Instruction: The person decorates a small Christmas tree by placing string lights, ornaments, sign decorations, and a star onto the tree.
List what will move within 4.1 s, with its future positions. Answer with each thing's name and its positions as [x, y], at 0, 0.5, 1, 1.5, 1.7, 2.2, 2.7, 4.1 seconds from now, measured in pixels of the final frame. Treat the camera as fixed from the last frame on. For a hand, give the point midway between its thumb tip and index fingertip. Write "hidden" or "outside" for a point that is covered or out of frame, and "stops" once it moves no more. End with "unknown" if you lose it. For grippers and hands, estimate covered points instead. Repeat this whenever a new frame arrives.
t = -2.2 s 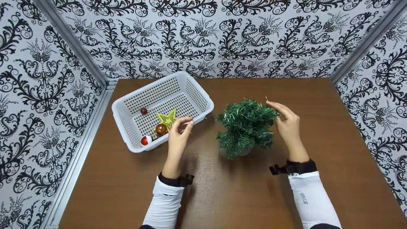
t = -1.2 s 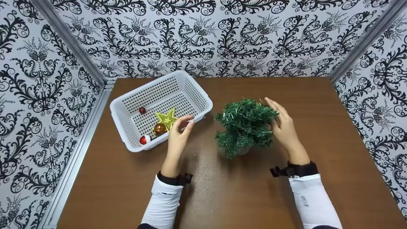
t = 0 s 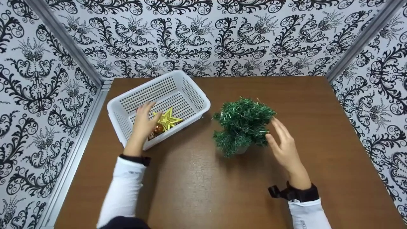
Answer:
shiny gold ball ornament: [158, 128] [158, 128] [161, 128] [161, 128] [159, 126] [154, 110] [177, 115] [217, 156]
left hand: [161, 109] [160, 120] [164, 127] [161, 132] [161, 130] [163, 109] [186, 112] [225, 157]
right hand: [271, 129] [268, 128] [266, 129] [265, 129] [265, 129] [266, 128] [270, 129] [228, 162]

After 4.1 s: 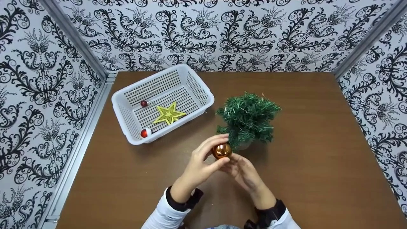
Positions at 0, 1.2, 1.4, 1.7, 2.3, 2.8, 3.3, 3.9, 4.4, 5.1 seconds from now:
shiny gold ball ornament: [222, 150] [216, 160] [221, 166] [224, 165] [237, 158] [240, 152] [242, 151] [244, 152] [244, 148] [244, 149]
left hand: [229, 151] [221, 162] [225, 166] [229, 166] [241, 160] [243, 153] [245, 151] [245, 153] [240, 156] [172, 117]
right hand: [231, 157] [236, 158] [235, 159] [232, 157] [242, 145] [244, 138] [247, 139] stops

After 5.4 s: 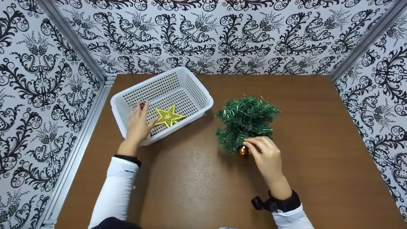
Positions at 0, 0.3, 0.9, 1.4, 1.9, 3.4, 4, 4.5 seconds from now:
shiny gold ball ornament: [244, 151] [244, 151] [244, 151] [244, 151] [245, 151] [221, 129] stops
red and white ball ornament: hidden hidden hidden hidden [149, 120] [208, 154] [206, 156] [206, 157]
left hand: [155, 111] [153, 118] [154, 133] [148, 138] [155, 124] [213, 153] stops
right hand: [246, 144] [246, 144] [246, 144] [246, 144] [246, 144] [259, 144] [286, 133] [251, 145]

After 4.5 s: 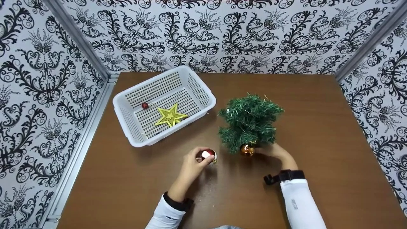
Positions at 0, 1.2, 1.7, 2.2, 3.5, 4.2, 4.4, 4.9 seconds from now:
red and white ball ornament: [208, 155] [211, 159] [212, 160] [213, 160] [220, 159] [222, 158] [226, 159] [236, 156]
left hand: [214, 154] [215, 158] [215, 158] [217, 158] [222, 157] [225, 156] [230, 156] [236, 154]
right hand: [254, 144] [243, 138] [239, 141] [239, 157] [230, 163] [236, 160] [240, 156] [245, 145]

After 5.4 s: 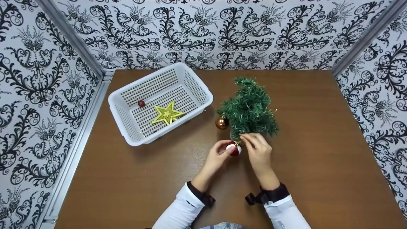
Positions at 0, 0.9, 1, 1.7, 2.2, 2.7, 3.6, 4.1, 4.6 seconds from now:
left hand: [234, 147] [232, 146] [232, 147] [232, 149] [217, 139] [166, 108] [160, 126] [158, 133] [156, 134]

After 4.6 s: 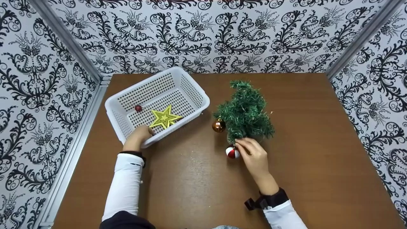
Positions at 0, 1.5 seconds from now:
left hand: [154, 137] [186, 127]

